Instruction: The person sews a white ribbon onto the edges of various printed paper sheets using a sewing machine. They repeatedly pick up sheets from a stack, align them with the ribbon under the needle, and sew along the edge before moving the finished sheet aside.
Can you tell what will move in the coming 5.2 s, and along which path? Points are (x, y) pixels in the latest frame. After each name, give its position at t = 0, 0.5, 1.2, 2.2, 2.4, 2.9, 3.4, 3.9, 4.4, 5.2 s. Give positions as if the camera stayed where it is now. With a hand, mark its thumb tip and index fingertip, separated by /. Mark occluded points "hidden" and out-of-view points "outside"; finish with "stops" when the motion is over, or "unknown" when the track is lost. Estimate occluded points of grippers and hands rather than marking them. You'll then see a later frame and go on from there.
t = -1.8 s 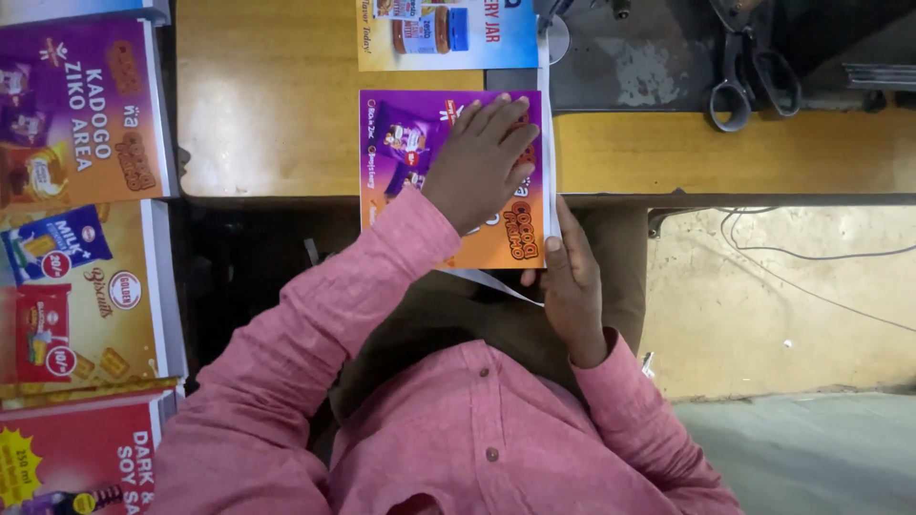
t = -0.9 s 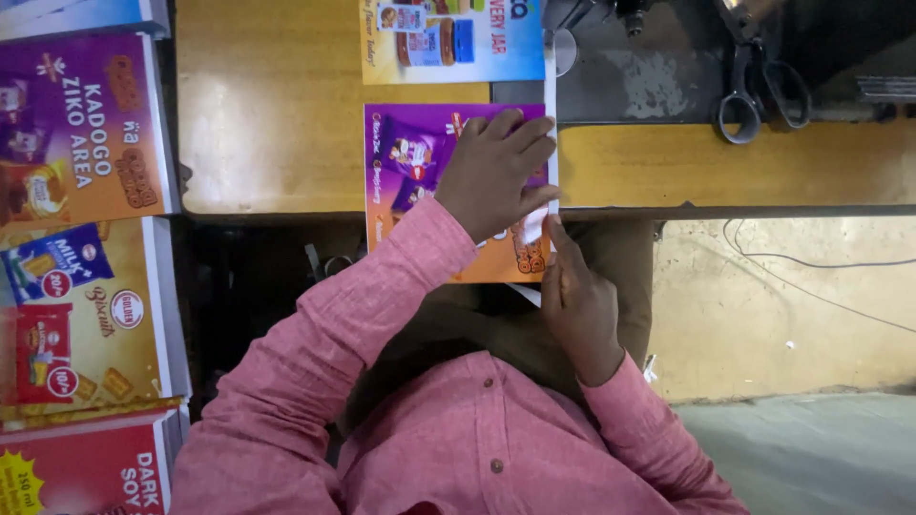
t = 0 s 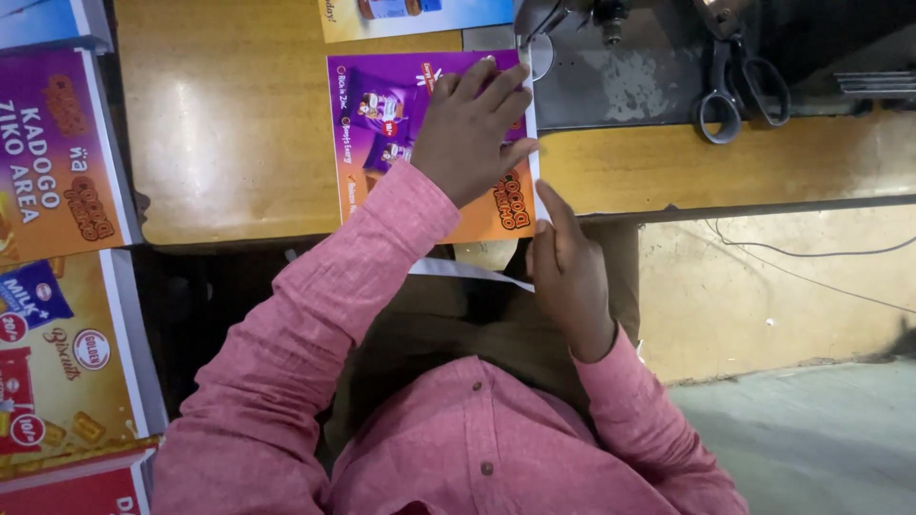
purple and orange Kadogo sheet: (432, 150) (432, 153) (428, 93) (413, 16) (410, 23) outside stops
white ribbon: (535, 172) (535, 207) (534, 184) (531, 133) (532, 167) (536, 200) (537, 192) (537, 186) (537, 189) (523, 180)
left hand: (537, 144)/(528, 95) (539, 193)/(532, 153) (539, 177)/(532, 137) (526, 129)/(526, 114) (537, 157)/(528, 133) (552, 220)/(536, 186) (548, 197)/(535, 174) (545, 173)/(534, 148) (535, 170)/(530, 133) (131, 371)/(105, 362)
right hand: (542, 228)/(539, 189) (545, 282)/(540, 234) (540, 233)/(533, 191) (537, 160)/(527, 132) (538, 214)/(529, 174) (538, 274)/(535, 229) (538, 262)/(533, 216) (535, 248)/(532, 198) (540, 252)/(535, 210) (539, 265)/(538, 224)

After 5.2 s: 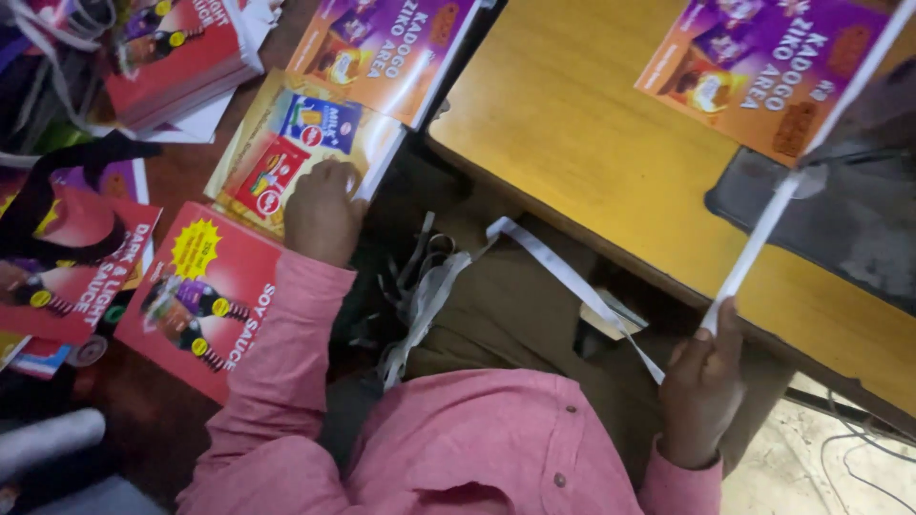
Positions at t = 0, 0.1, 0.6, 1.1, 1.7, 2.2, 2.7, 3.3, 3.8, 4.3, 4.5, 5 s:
golden biscuits sheet: (303, 157) (301, 157) (486, 77) (627, 221) (649, 210) (646, 215) (646, 218) (647, 222) (646, 223) (646, 222) (646, 223) (649, 212)
white ribbon: (744, 260) (745, 260) (747, 276) (781, 238) (790, 224) (743, 289) stops
left hand: (357, 205)/(351, 188) (349, 201)/(351, 186) (523, 117)/(526, 106) (724, 279)/(725, 272) (749, 269)/(748, 257) (749, 266)/(754, 243) (743, 267)/(774, 243) (751, 281)/(762, 245) (742, 293)/(760, 246) (741, 296)/(756, 254) (738, 296)/(755, 253) (740, 290)/(757, 247)
right hand: (709, 336)/(728, 305) (708, 337)/(729, 305) (710, 341)/(731, 308) (731, 337)/(746, 301) (729, 343)/(738, 306) (716, 339)/(741, 306) (714, 338)/(740, 299) (705, 340)/(730, 301) (713, 344)/(726, 306) (716, 346)/(726, 313) (713, 345)/(736, 308) (709, 342)/(732, 301)

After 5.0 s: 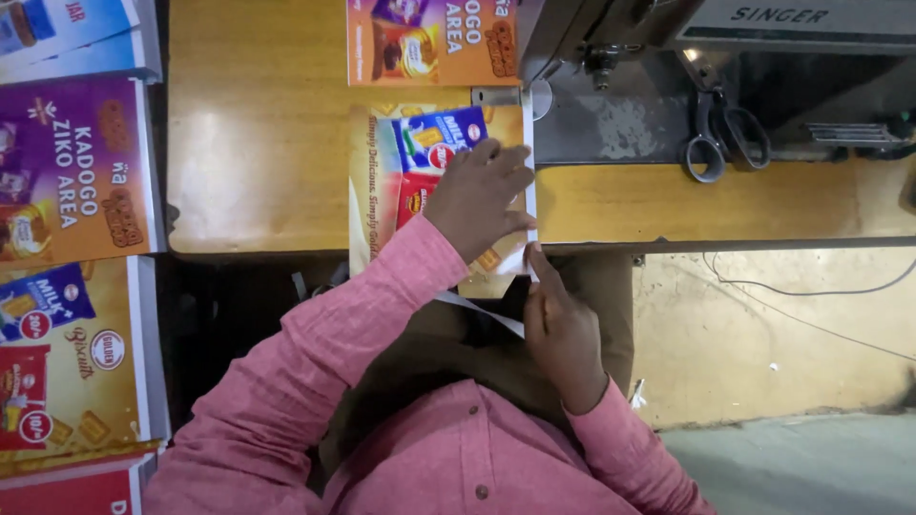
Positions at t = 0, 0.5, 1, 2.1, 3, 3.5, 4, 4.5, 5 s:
golden biscuits sheet: (441, 190) (439, 144) (437, 93) (440, 79) stops
red soy sauce sheet: (69, 495) (69, 495) (69, 495) (69, 495) outside outside (292, 213) (437, 200) (449, 233)
white ribbon: (532, 222) (533, 211) (533, 190) (533, 218) (518, 241) (523, 225) (533, 220) (542, 233) (545, 246)
left hand: (538, 224)/(530, 179) (530, 208)/(528, 186) (514, 195)/(527, 189) (538, 219)/(538, 202) outside outside (361, 175)/(362, 133) (502, 174)/(495, 139) (525, 240)/(512, 199)
right hand: (533, 290)/(527, 246) (533, 266)/(529, 224) (538, 231)/(528, 198) (533, 269)/(529, 226) (529, 307)/(529, 268) (534, 306)/(535, 265) (539, 299)/(541, 257) (546, 295)/(551, 253) (552, 296)/(550, 256)

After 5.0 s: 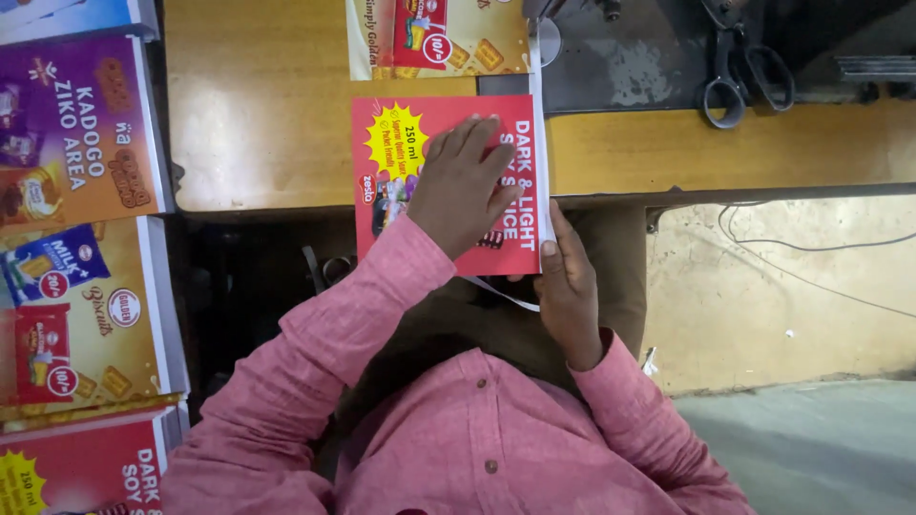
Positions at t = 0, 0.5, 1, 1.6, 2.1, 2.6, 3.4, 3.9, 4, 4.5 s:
red soy sauce sheet: (448, 186) (448, 185) (443, 175) (445, 173) (445, 117) (442, 97) (442, 67) (437, 32) (436, 26) (430, 25)
white ribbon: (545, 193) (541, 190) (541, 193) (540, 193) (541, 151) (541, 163) (541, 166) (536, 125) (535, 115) (534, 98)
left hand: (525, 189)/(512, 148) (525, 172)/(542, 141) (546, 175)/(537, 118) (546, 186)/(532, 145) (540, 139)/(530, 100) (544, 128)/(530, 107) (540, 172)/(531, 141) (517, 123)/(519, 122) (517, 114)/(519, 111) (520, 87)/(526, 78)
right hand: (553, 244)/(551, 204) (544, 247)/(544, 206) (542, 249)/(544, 211) (540, 249)/(541, 213) (548, 198)/(546, 163) (546, 218)/(548, 179) (549, 223)/(544, 180) (545, 161)/(535, 127) (544, 149)/(534, 116) (543, 120)/(532, 87)

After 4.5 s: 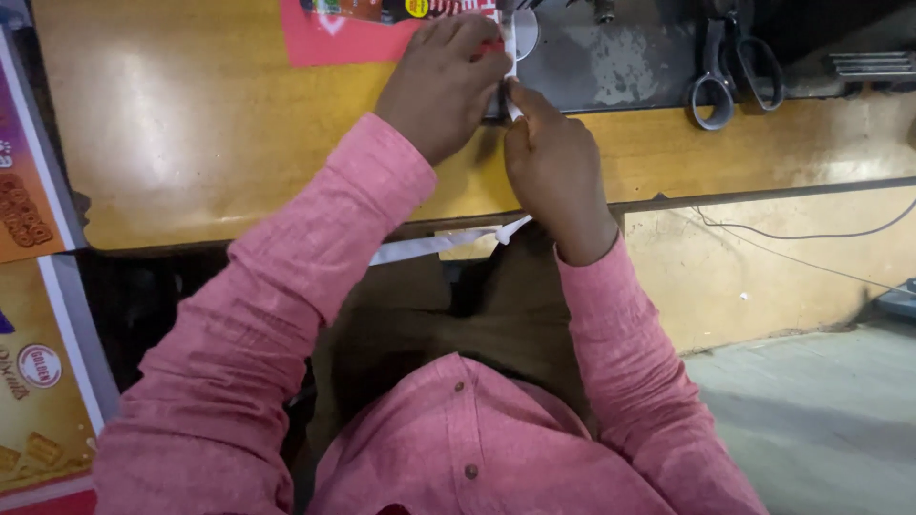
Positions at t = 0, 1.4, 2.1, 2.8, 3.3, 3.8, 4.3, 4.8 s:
red soy sauce sheet: (389, 26) outside stops
white ribbon: (512, 100) (520, 187) (527, 195) stops
left hand: (496, 87)/(502, 75) (375, 265)/(371, 257) (531, 162)/(525, 103) (539, 199)/(520, 160) (540, 188)/(520, 137) (540, 177)/(525, 124) (542, 198)/(523, 155) (543, 211)/(523, 166)
right hand: (523, 128)/(510, 87) (532, 254)/(531, 197) (539, 288)/(533, 235) (522, 286)/(517, 239) (519, 274)/(516, 223) (529, 267)/(528, 216) (525, 286)/(522, 231) (522, 282)/(518, 229)

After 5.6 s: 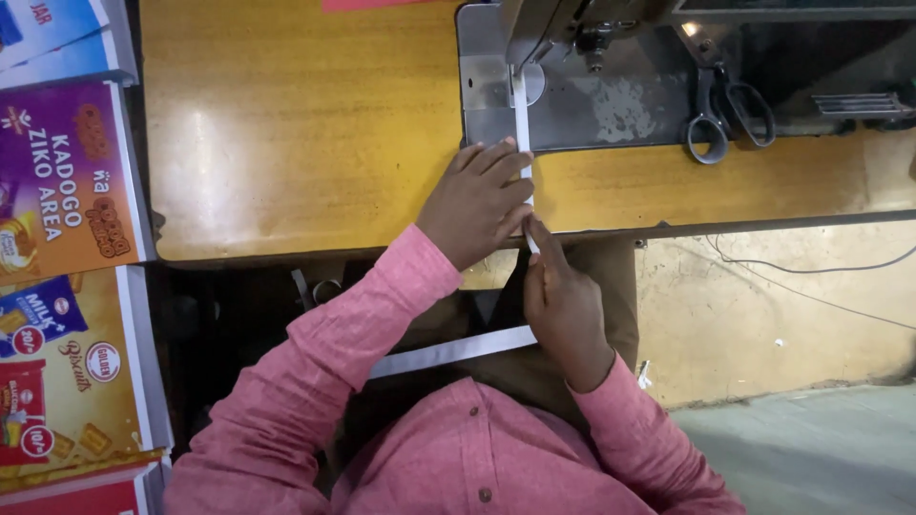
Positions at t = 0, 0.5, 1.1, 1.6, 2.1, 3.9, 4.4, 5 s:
white ribbon: (528, 200) (528, 178) (525, 128) (521, 98) (530, 131) (537, 105) (532, 109) (537, 124)
dark metal scissors: (717, 94) (717, 94) (717, 94) (717, 94) (717, 94) (610, 16) (645, 50) (699, 103)
left hand: (541, 207)/(531, 187) (526, 185)/(530, 176) (517, 126)/(517, 127) (513, 114)/(514, 105) outside outside outside outside
right hand: (533, 262)/(524, 217) (536, 229)/(528, 194) (536, 166)/(527, 140) (535, 137)/(525, 120) (581, 132)/(583, 104) (793, 10)/(780, 14) unknown

